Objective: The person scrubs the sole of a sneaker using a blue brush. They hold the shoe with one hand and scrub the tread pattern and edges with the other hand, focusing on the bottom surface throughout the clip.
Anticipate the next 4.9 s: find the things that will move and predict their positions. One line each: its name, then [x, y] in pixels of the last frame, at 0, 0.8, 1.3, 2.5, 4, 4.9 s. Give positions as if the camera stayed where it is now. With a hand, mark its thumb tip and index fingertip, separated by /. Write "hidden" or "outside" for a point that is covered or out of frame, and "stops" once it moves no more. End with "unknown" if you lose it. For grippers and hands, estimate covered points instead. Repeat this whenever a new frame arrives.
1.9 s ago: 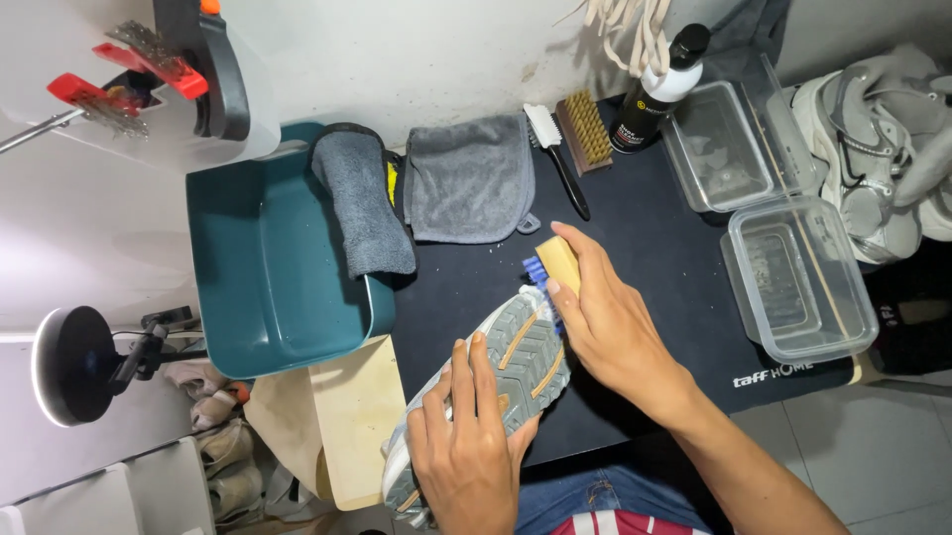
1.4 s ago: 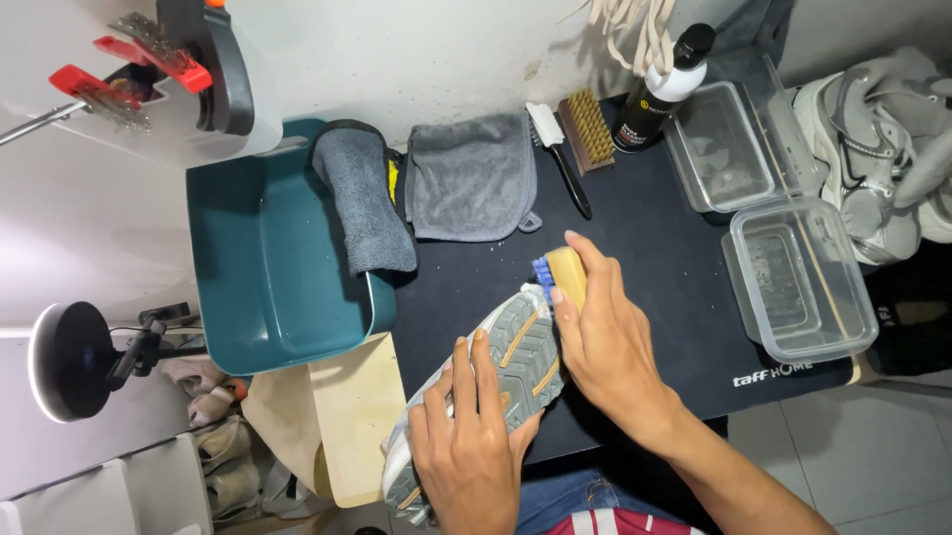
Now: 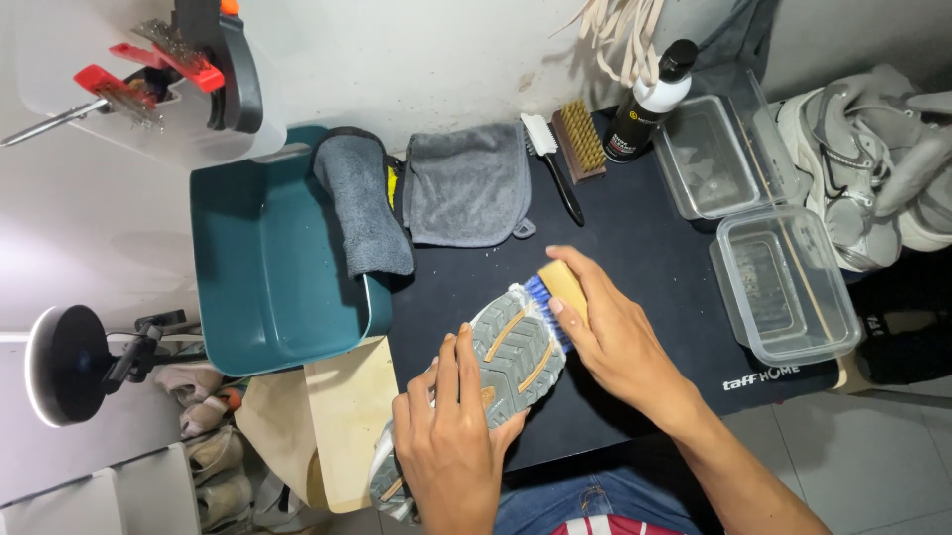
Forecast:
white sneaker with grey and orange sole: [473, 391] [472, 392] [471, 391] [473, 391] [510, 428] [464, 392]
wooden brush with blue bristles: [558, 297] [534, 287] [544, 294] [554, 288] [614, 316] [593, 293]
left hand: [525, 418]/[461, 330] [519, 423]/[463, 334] [521, 426]/[463, 330] [524, 427]/[464, 330] [572, 462]/[560, 357] [540, 427]/[557, 328]
right hand: [557, 301]/[550, 254] [534, 291]/[523, 252] [540, 301]/[529, 264] [545, 288]/[533, 249] [608, 301]/[577, 269] [592, 279]/[571, 246]

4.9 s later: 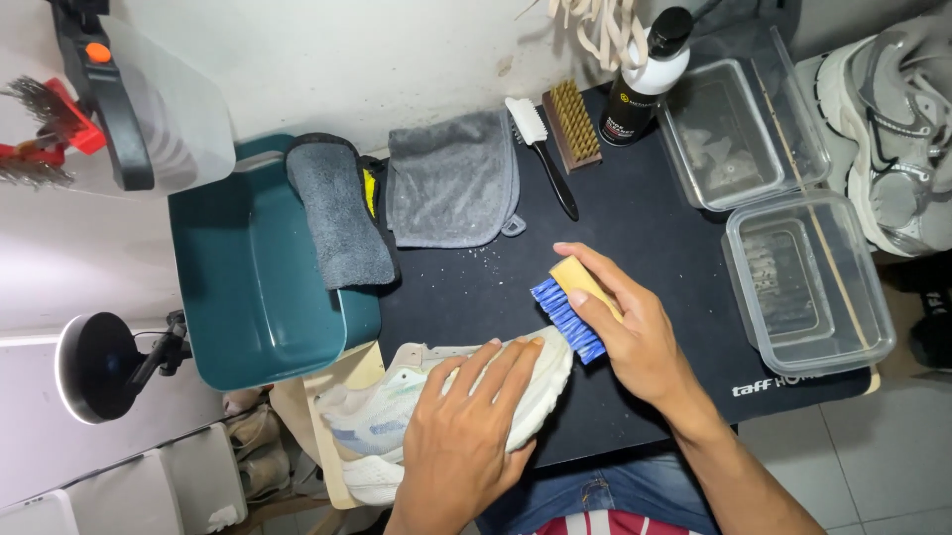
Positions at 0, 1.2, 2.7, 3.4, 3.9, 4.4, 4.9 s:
wooden brush with blue bristles: [577, 306] [610, 372] [610, 374] [581, 310] [582, 311] [588, 326] [571, 323]
left hand: [527, 442]/[536, 345] [527, 438]/[534, 344] [526, 427]/[527, 340] [527, 434]/[532, 345] [528, 439]/[533, 349] [527, 447]/[535, 355] [501, 428]/[504, 340]
right hand: [574, 292]/[554, 253] [615, 356]/[597, 316] [614, 362]/[600, 314] [585, 296]/[565, 257] [586, 300]/[568, 260] [595, 310]/[576, 270] [580, 311]/[567, 264]

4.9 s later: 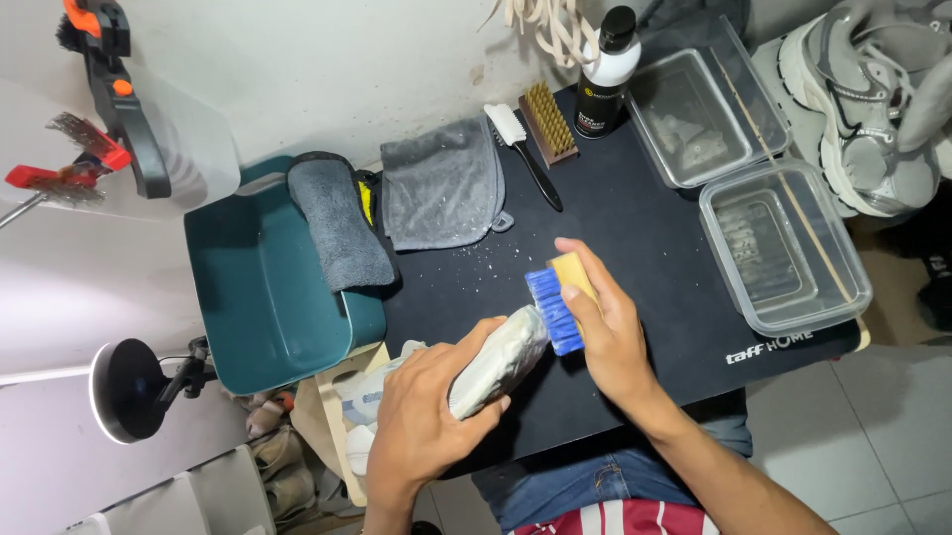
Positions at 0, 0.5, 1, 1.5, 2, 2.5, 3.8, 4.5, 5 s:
white sneaker with grey and orange sole: [446, 386] [439, 370] [438, 363] [440, 387] [440, 380] [441, 381] [458, 393] [451, 392] [449, 391]
wooden brush with blue bristles: [562, 300] [556, 295] [547, 291] [559, 318] [558, 336] [559, 334] [586, 304] [535, 307] [525, 287]
left hand: [503, 403]/[500, 320] [513, 370]/[501, 284] [460, 407]/[399, 363] [463, 375]/[411, 324] [490, 410]/[435, 326] [497, 412]/[437, 326] [505, 419]/[443, 348] [498, 414]/[431, 345] [500, 415]/[431, 345]
right hand: [568, 287]/[554, 246] [555, 286]/[560, 236] [544, 285]/[544, 238] [555, 312]/[544, 269] [556, 336]/[538, 290] [554, 335]/[536, 289] [584, 297]/[567, 254] [534, 310]/[514, 263] [527, 287]/[507, 245]

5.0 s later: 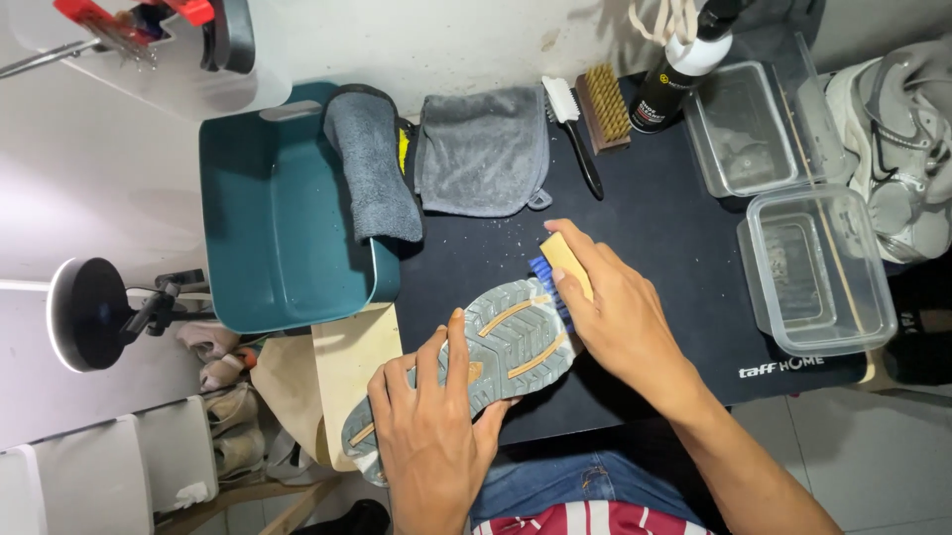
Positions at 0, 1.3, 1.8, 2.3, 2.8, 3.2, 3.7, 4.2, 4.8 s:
wooden brush with blue bristles: [561, 272] [555, 289] [555, 319] [558, 318] [567, 325] [550, 274] [549, 267] [522, 277] [531, 276]
left hand: [508, 401]/[454, 317] [512, 408]/[448, 322] [510, 402]/[448, 320] [509, 403]/[446, 318] [510, 401]/[443, 314] [508, 401]/[441, 315] [503, 403]/[444, 319] [497, 412]/[457, 314] [499, 420]/[456, 321]
right hand: [566, 272]/[548, 226] [560, 296]/[557, 240] [557, 324]/[557, 270] [560, 327]/[560, 271] [568, 333]/[562, 275] [550, 278]/[542, 230] [545, 270]/[536, 227] [525, 281]/[505, 240] [532, 284]/[509, 238]

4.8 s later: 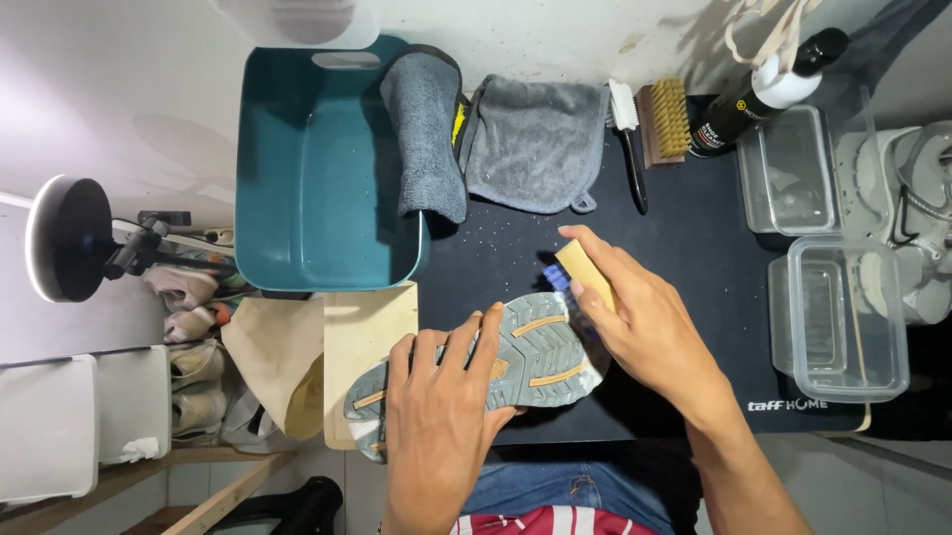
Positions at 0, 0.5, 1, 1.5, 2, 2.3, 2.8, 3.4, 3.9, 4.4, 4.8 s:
white sneaker with grey and orange sole: [476, 367] [475, 367] [476, 368] [473, 370] [474, 365] [475, 366] [479, 378] [473, 347] [470, 347] [468, 342] [467, 340]
wooden brush with blue bristles: [580, 276] [566, 264] [574, 289] [598, 312] [620, 343] [570, 262] [573, 266] [601, 280] [575, 288] [602, 302] [612, 308]
left hand: [515, 417]/[495, 310] [512, 417]/[496, 310] [515, 414]/[495, 310] [514, 417]/[496, 312] [509, 413]/[488, 310] [509, 418]/[486, 310] [510, 431]/[495, 325] [514, 382]/[471, 288] [516, 381]/[471, 289] [511, 371]/[462, 284] [506, 367]/[456, 283]
right hand: [582, 286]/[562, 235] [566, 269]/[550, 224] [573, 296]/[560, 249] [587, 332]/[571, 286] [615, 339]/[604, 291] [566, 263]/[548, 223] [572, 269]/[553, 231] [598, 274]/[593, 229] [572, 289]/[564, 242] [603, 295]/[594, 252] [609, 303]/[595, 264]

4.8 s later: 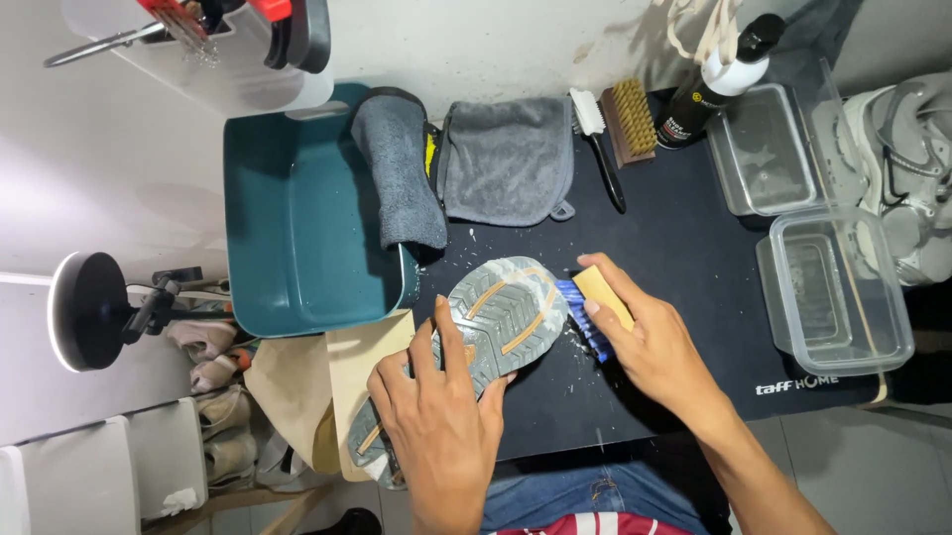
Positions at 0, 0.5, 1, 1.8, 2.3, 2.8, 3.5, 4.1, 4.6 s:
white sneaker with grey and orange sole: [458, 358] [468, 360] [492, 376] [466, 367] [477, 368] [476, 369] [483, 377] stops
wooden brush with blue bristles: [597, 308] [546, 221] [653, 265] [596, 337] [596, 282] [632, 298] [576, 298] [686, 256] [674, 256]
left hand: [502, 379]/[438, 304] [512, 390]/[443, 313] [510, 407]/[435, 356] [490, 400]/[406, 350] [514, 400]/[450, 338] [517, 398]/[449, 336] [525, 416]/[463, 344] stops
right hand: [592, 303]/[575, 267] [541, 218]/[538, 164] [670, 249]/[651, 237] [601, 358]/[615, 306] [599, 280]/[593, 228] [643, 286]/[629, 240] [578, 292]/[554, 238] [709, 262]/[683, 238] [695, 267]/[706, 233]

